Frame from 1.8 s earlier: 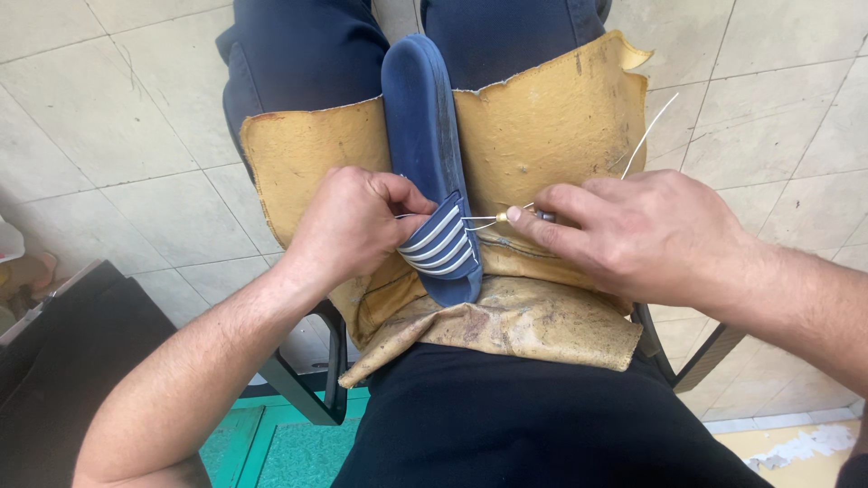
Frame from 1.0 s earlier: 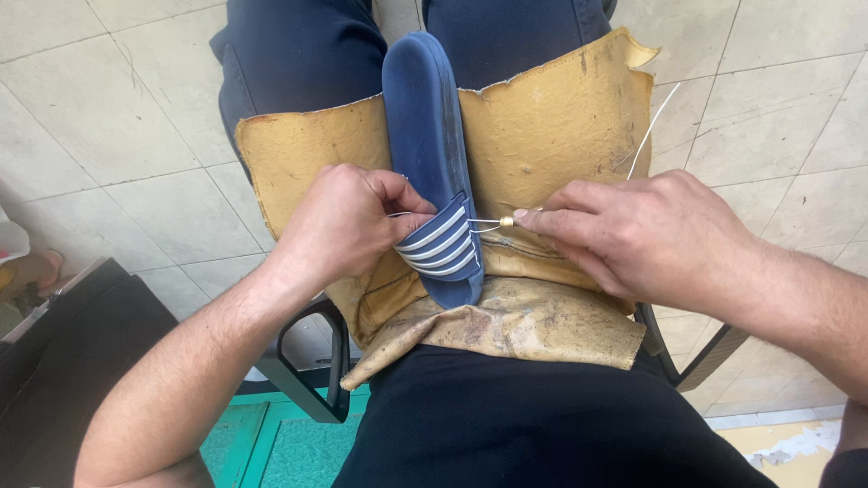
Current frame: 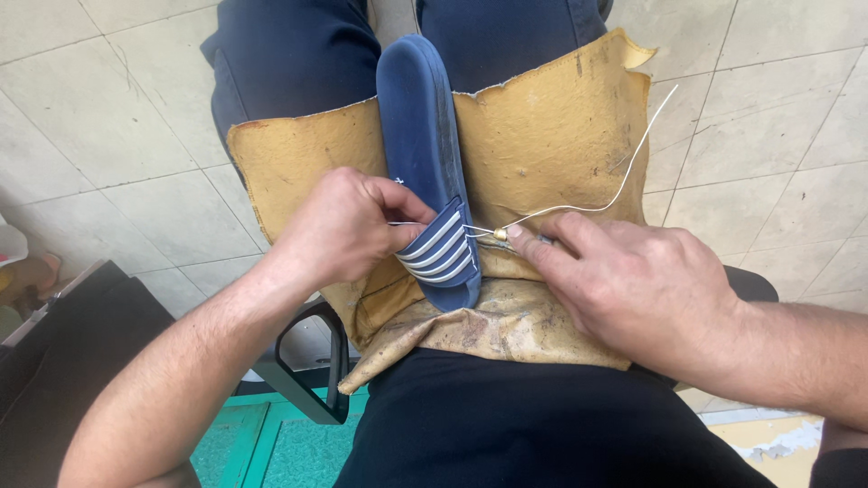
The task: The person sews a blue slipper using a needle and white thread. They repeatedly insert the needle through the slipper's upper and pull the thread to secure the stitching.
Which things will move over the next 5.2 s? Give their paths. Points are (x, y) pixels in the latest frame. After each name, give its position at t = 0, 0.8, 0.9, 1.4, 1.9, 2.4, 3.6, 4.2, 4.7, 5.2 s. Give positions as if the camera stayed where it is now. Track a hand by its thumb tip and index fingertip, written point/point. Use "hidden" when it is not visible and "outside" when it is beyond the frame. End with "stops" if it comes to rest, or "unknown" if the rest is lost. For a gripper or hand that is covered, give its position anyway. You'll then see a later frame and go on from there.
wooden-handled sewing awl: (540, 240) (542, 226) (540, 228) (540, 227) (543, 229) (543, 225) (545, 226) (541, 238) (544, 226) (656, 217)
white thread: (522, 218) (419, 210) (417, 213) (420, 223) (482, 238) (484, 235) (485, 234) (521, 219) (484, 234) (449, 230)
left hand: (428, 230)/(435, 224) (379, 184)/(361, 182) (383, 188)/(373, 166) (383, 212)/(368, 224) (419, 199)/(422, 199) (431, 225)/(433, 215) (423, 223)/(429, 216) (423, 234)/(425, 229) (421, 232)/(429, 219) (432, 225)/(437, 224)
right hand: (546, 261)/(519, 230) (543, 235)/(558, 232) (544, 238)/(552, 228) (546, 240)/(532, 217) (562, 249)/(524, 224) (580, 240)/(521, 216) (578, 239)/(519, 216) (559, 259)/(521, 231) (546, 241)/(531, 217) (520, 237)/(491, 221)

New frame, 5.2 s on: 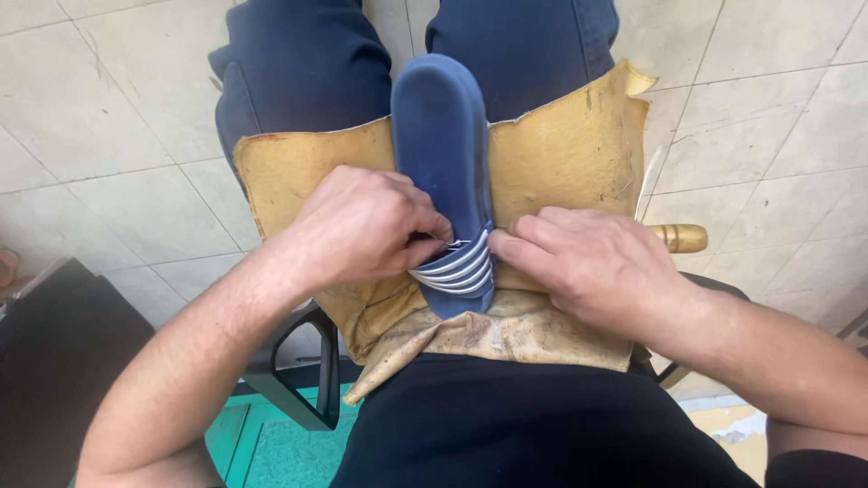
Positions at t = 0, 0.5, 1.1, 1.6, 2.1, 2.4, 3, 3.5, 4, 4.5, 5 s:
blue slipper with white stripes: (445, 184) (449, 178) (451, 195) (455, 215) (456, 210) (452, 190) (451, 204) (450, 213) (452, 226) (459, 234) (460, 207)
wooden-handled sewing awl: (665, 239) (742, 248) (561, 258) (563, 260) (575, 273) (567, 260) (562, 270) (562, 279) (574, 280) (574, 280) outside
white thread: (458, 244) (506, 244) (504, 256) (503, 247) (502, 260) (506, 248) (506, 259) (503, 261) (504, 266) (498, 274) (527, 242)
left hand: (443, 238)/(446, 237) (458, 236)/(451, 234) (471, 255)/(465, 234) (494, 266)/(491, 264) (492, 263)/(482, 259) (502, 256)/(498, 245) (504, 272)/(496, 264) (499, 267)/(496, 269) (495, 269)/(496, 271) (457, 243)/(453, 233) (432, 240)/(445, 239)
right hand: (529, 252)/(501, 235) (625, 275)/(531, 240) (543, 268)/(537, 234) (526, 240)/(534, 234) (516, 276)/(529, 275) (514, 249)/(533, 262) (512, 255)/(530, 271) (517, 274)/(514, 270) (514, 271)/(511, 263) (524, 286)/(520, 282) (837, 82)/(860, 128)

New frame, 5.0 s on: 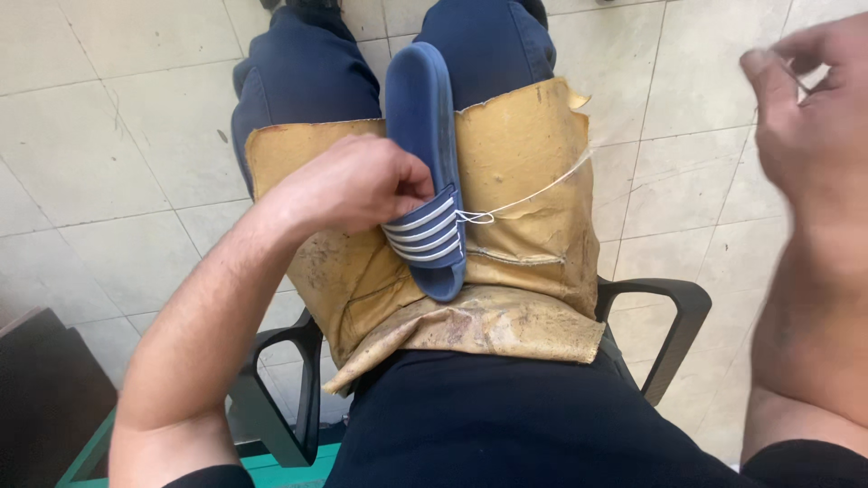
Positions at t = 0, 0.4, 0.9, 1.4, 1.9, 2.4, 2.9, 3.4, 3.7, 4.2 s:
blue slipper with white stripes: (434, 168) (422, 148) (428, 141) (429, 134) (431, 141) (431, 141) (421, 155) (414, 171) stops
wooden-handled sewing awl: (806, 89) (705, 147) (595, 210) (591, 204) (580, 196) (569, 187) (620, 291) (540, 227) (532, 216) (528, 208)
white thread: (495, 211) (464, 206) (409, 166) (465, 194) (489, 187) (489, 192) stops
left hand: (411, 208)/(423, 209) (400, 193)/(396, 193) (380, 143)/(384, 182) (406, 108)/(414, 151) (400, 109)/(411, 149) (373, 97)/(386, 135) (462, 214)/(433, 186) (424, 234)/(413, 211) stops
right hand: (715, 70)/(738, 100) (437, 248)/(445, 165) (444, 243)/(470, 203) (452, 233)/(469, 202) (545, 177)/(543, 219) (538, 193)/(545, 233) (686, 205)/(657, 221) (563, 249)/(537, 216) (551, 234)/(526, 212) (549, 226)/(522, 206)

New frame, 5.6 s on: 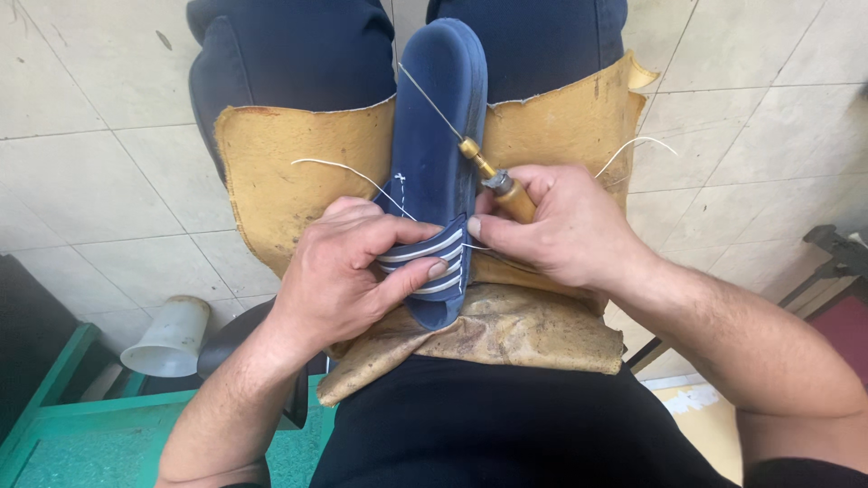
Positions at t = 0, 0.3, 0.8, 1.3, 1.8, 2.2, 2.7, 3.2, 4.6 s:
blue slipper with white stripes: (434, 174) (436, 175) (458, 172) (458, 181) (447, 180) (463, 182) (467, 178) (450, 181) (468, 171)
wooden-handled sewing awl: (491, 176) (486, 172) (500, 216) (501, 237) (489, 232) (506, 226) (503, 236) (496, 224) (593, 273)
left hand: (442, 264)/(439, 235) (441, 267)/(436, 238) (446, 274)/(420, 259) (450, 278)/(418, 277) (431, 267)/(398, 267) (451, 277)/(428, 268) (454, 271)/(420, 265) (456, 256)/(421, 255) (474, 236)/(464, 234)
right hand: (468, 221)/(480, 221) (469, 223)/(493, 231) (471, 265)/(481, 261) (464, 274)/(489, 273) (457, 265)/(481, 265) (467, 264)/(486, 264) (467, 269)/(487, 266) (471, 254)/(491, 253) (609, 312)/(595, 271)

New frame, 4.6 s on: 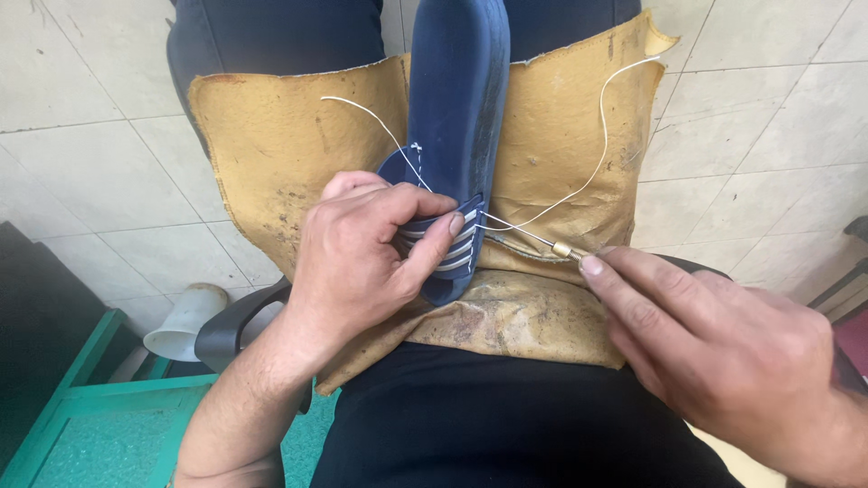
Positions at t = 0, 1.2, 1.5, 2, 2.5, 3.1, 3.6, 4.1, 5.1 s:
blue slipper with white stripes: (453, 149) (440, 129) (441, 126) (439, 125) (439, 121) (434, 117) stops
wooden-handled sewing awl: (586, 259) (590, 247) (595, 246) (593, 239) (592, 235) (591, 220) (587, 222) (573, 208) (549, 200)
left hand: (457, 219)/(447, 217) (452, 209)/(446, 194) (453, 208)/(444, 185) (453, 205)/(447, 190) (451, 201)/(447, 186) (442, 200)/(439, 183) (443, 199)/(440, 183) (438, 200)/(435, 184) (431, 200)/(431, 182)
right hand: (604, 302)/(588, 257) (604, 287)/(578, 234) (614, 284)/(582, 233) (632, 287)/(578, 228) (642, 294)/(575, 226) (611, 260)/(576, 219) (608, 265)/(571, 216) (604, 235)/(568, 201) (576, 214)/(531, 197)

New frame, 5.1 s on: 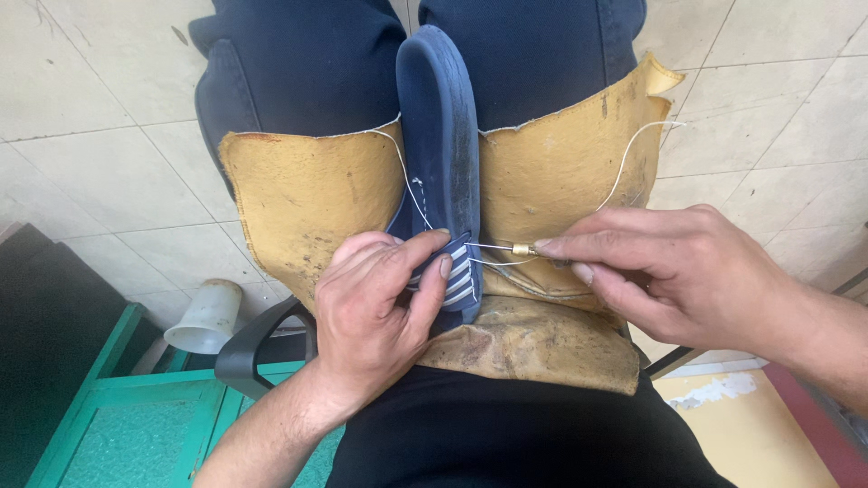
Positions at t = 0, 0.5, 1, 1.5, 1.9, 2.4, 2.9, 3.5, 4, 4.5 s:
blue slipper with white stripes: (442, 176) (435, 201) (477, 255) (448, 226) (443, 234) (442, 205) (445, 200) (432, 206) (437, 198) (439, 193)
wooden-handled sewing awl: (562, 255) (570, 261) (573, 299) (575, 286) (578, 276) (567, 269) (565, 274) (555, 297) (562, 284) (667, 267)
white thread: (502, 264) (417, 247) (354, 216) (494, 292) (494, 296) (495, 274) (496, 274) (487, 279) (491, 273) (425, 264)
left hand: (443, 256)/(443, 238) (398, 241)/(399, 219) (429, 336)/(418, 336) (415, 253)/(408, 275) (447, 276)/(448, 275) (441, 252)/(442, 237) (449, 258)/(441, 256) (435, 267)/(433, 261) stops
right hand: (588, 270)/(543, 252) (582, 292)/(553, 248) (586, 318)/(567, 292) (584, 316)/(559, 277) (592, 303)/(558, 267) (585, 296)/(551, 258) (582, 298)/(547, 266) (569, 317)/(545, 278) (573, 297)/(553, 264) (530, 253)/(496, 248)

